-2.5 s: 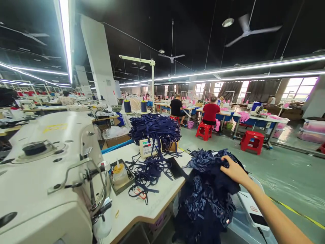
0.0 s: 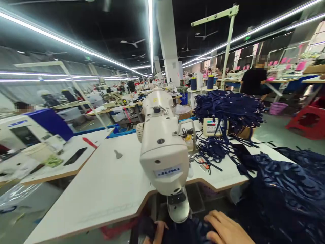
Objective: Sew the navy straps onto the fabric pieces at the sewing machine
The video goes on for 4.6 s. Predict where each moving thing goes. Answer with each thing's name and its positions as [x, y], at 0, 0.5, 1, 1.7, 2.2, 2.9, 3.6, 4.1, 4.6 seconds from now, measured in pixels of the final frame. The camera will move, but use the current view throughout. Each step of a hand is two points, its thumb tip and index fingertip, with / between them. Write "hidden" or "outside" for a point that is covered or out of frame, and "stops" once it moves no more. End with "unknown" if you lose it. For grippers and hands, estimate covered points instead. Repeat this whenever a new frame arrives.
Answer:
navy fabric piece with straps: [185, 232] [182, 227] [179, 220] [177, 211] [177, 210] [178, 209] [184, 200] [193, 213] [179, 215]

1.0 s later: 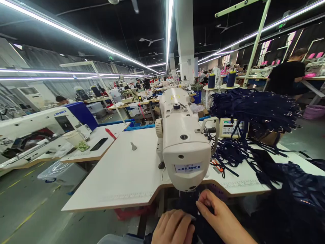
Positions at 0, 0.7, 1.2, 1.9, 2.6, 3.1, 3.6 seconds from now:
navy fabric piece with straps: [192, 216] [190, 207] [190, 206] [190, 204] [196, 198] [206, 212] [191, 211]
right hand: [197, 200]/[201, 207] [196, 190]/[189, 188] [196, 188]/[190, 192] [196, 188]/[191, 192] [202, 194]/[201, 198] [221, 203]/[220, 210] [193, 194]/[189, 199]

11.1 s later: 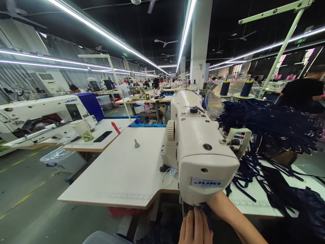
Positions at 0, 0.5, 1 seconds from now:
right hand: [197, 189]/[190, 186] [193, 188]/[189, 176] [192, 187]/[187, 183]

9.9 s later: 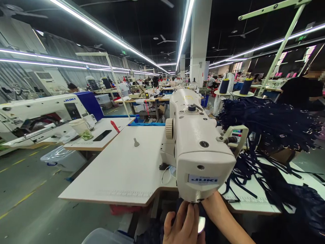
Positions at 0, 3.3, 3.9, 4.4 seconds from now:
navy fabric piece with straps: [196, 213] outside [200, 229] [200, 223]
left hand: [201, 226]/[198, 206] [188, 240]/outside [191, 229]/[198, 220] [197, 219]/[196, 206]
right hand: [197, 188]/[189, 181] outside/[189, 236] [202, 205]/[202, 206] [202, 195]/[200, 195]

